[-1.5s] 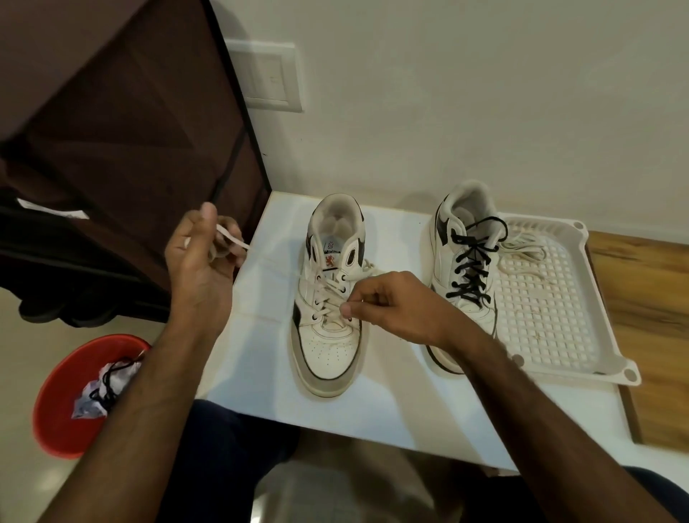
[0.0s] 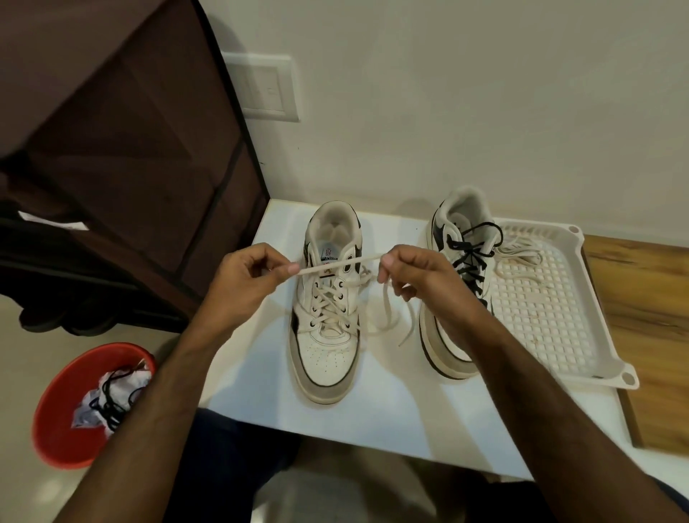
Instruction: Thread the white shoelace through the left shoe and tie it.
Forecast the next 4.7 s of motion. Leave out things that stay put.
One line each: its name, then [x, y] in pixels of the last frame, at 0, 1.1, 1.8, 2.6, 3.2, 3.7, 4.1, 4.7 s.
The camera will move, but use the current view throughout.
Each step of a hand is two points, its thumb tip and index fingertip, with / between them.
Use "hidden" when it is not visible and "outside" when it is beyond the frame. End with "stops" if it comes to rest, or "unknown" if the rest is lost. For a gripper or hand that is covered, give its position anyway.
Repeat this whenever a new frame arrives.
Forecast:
white shoelace: [336, 280] [332, 295] [321, 304] [333, 308] [333, 312] [333, 318] [332, 316] [331, 312]
left hand: [299, 268]/[294, 271] [335, 256]/[349, 266] [259, 224]/[273, 213] [342, 276]/[336, 273] [339, 276]/[338, 272] [337, 270]/[328, 274] [333, 274]/[327, 271] [345, 272]/[341, 268]
right hand: [386, 259]/[383, 282] [336, 290]/[335, 311] [309, 333]/[324, 345] [358, 268]/[368, 251] [365, 276]/[364, 273] [359, 272]/[362, 271] [348, 266]/[358, 270] [352, 281]/[357, 281]

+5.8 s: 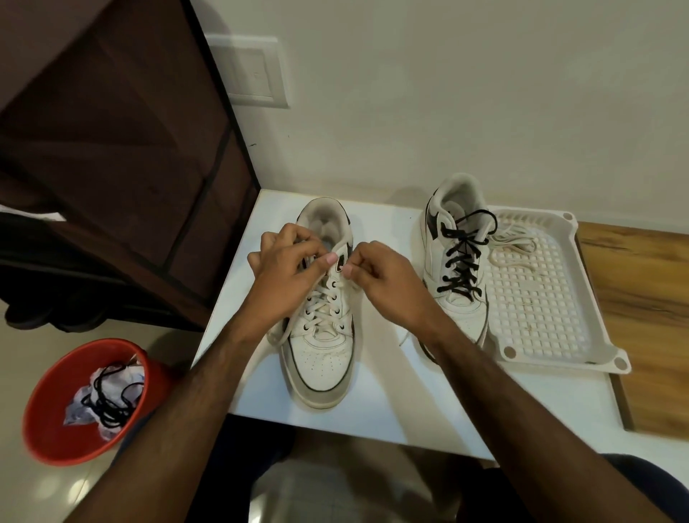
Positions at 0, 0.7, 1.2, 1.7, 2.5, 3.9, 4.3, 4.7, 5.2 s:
white shoelace: [323, 302] [319, 302] [322, 300] [323, 300] [338, 299] [325, 294] [325, 294] [338, 293] [322, 297]
left hand: [338, 252]/[331, 262] [331, 254]/[329, 263] [332, 253]/[327, 265] [333, 255]/[323, 268] [346, 270]/[347, 272] [309, 249]/[313, 235] [330, 256]/[319, 274] [332, 293]/[313, 311] [314, 247]/[292, 248]
right hand: [349, 268]/[352, 277] [335, 273]/[343, 279] [348, 264]/[369, 259] [361, 266]/[377, 284] [378, 240]/[375, 227] [382, 241]/[378, 263] [366, 262]/[367, 257] [412, 217]/[413, 213] [360, 252]/[359, 243]

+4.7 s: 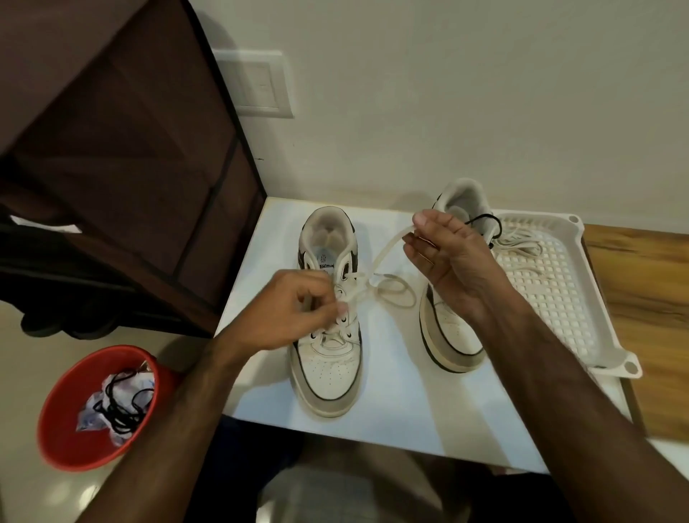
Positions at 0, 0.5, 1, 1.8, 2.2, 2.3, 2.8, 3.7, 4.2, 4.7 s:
white shoelace: [344, 299] [328, 303] [327, 314] [325, 314] [322, 314] [322, 315] [323, 316] [320, 313] [312, 305] [316, 311]
left hand: [338, 299]/[320, 317] [320, 253]/[298, 254] [295, 267]/[296, 257] [305, 276]/[299, 280] [284, 264]/[284, 273] [289, 263]/[289, 272] [310, 275]/[301, 278] [312, 271]/[296, 283] [202, 224]/[213, 233] [272, 242]/[269, 256]
right hand: [416, 223]/[417, 218] [366, 257]/[364, 249] [319, 268]/[317, 264] [313, 274]/[319, 269] [303, 276]/[320, 265] [302, 276]/[322, 266] [312, 276]/[320, 260] [313, 279]/[323, 271] [316, 280]/[329, 276] [317, 279]/[331, 275]

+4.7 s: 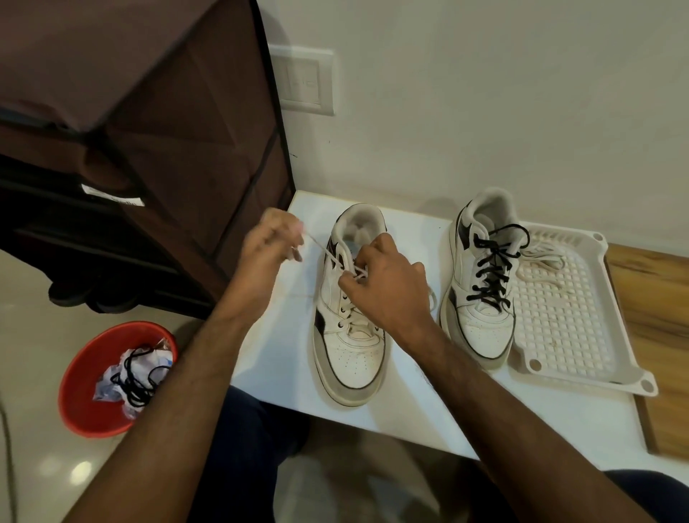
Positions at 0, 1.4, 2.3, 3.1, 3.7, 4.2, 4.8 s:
white shoelace: [344, 302] [356, 295] [335, 270] [356, 293] [357, 298] stops
left hand: [308, 232]/[305, 244] [276, 211]/[282, 220] [274, 83]/[260, 47] [346, 256]/[355, 247] [365, 264]/[364, 259] [365, 268]/[368, 264] [351, 262]/[362, 265]
right hand: [345, 271]/[358, 269] [423, 255]/[425, 254] [314, 313]/[315, 304] [376, 253]/[390, 253] [378, 273]/[386, 268] [375, 276]/[383, 270] [382, 266]/[382, 265]

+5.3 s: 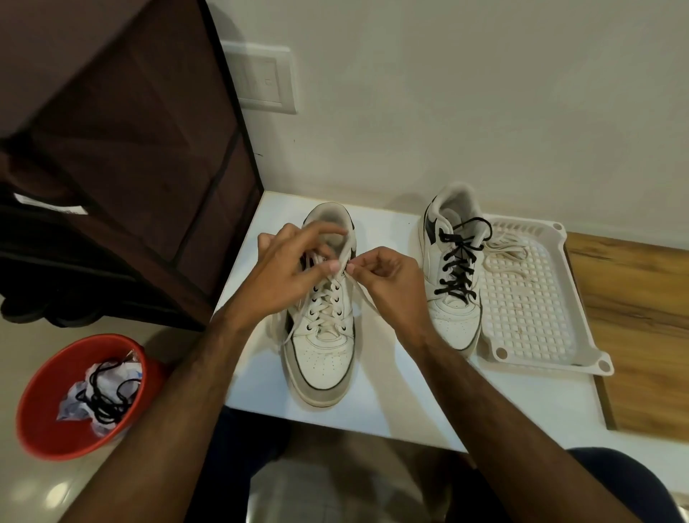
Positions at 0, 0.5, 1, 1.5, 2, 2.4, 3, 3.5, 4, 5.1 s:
white shoelace: [326, 300] [331, 293] [330, 296] [330, 295] [329, 295] [337, 296] [345, 292] [332, 285] [333, 291] [327, 293]
left hand: [341, 262]/[345, 234] [339, 252]/[353, 246] [320, 243]/[354, 241] [323, 243]/[353, 240] [326, 243]/[353, 242] [346, 282]/[349, 241] [357, 256]/[362, 258] [319, 234]/[322, 228] [334, 254]/[336, 255] [324, 246]/[305, 244]
right hand: [351, 267]/[353, 266] [431, 240]/[428, 241] [394, 236]/[393, 245] [373, 248]/[381, 247] [391, 253]/[395, 267] [405, 217]/[404, 217] [424, 213]/[427, 205] [369, 254]/[364, 276] [413, 208]/[413, 244] [346, 261]/[340, 258]

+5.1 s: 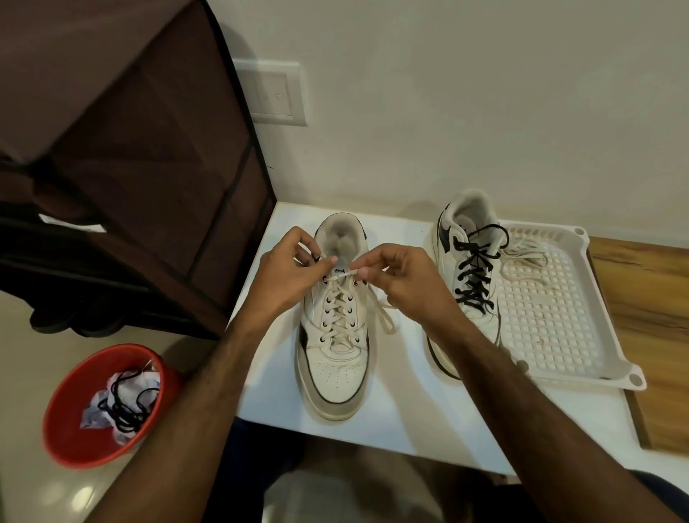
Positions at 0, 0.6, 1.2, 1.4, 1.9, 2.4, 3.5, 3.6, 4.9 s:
white shoelace: [340, 304] [339, 311] [340, 311] [339, 309] [336, 306] [336, 307] [329, 312] stops
left hand: [337, 256]/[318, 255] [312, 269]/[323, 261] [309, 274]/[310, 257] [319, 283]/[309, 268] [311, 277]/[309, 273] [314, 278]/[309, 272] [268, 240]/[268, 236] [302, 264]/[300, 264] [261, 234]/[261, 237]
right hand: [359, 271]/[353, 268] [338, 263]/[332, 265] [337, 266]/[329, 265] [338, 268]/[325, 262] [331, 273]/[328, 259] [333, 268]/[328, 260] [315, 279]/[324, 261] [316, 276]/[325, 258] [322, 286]/[323, 266]

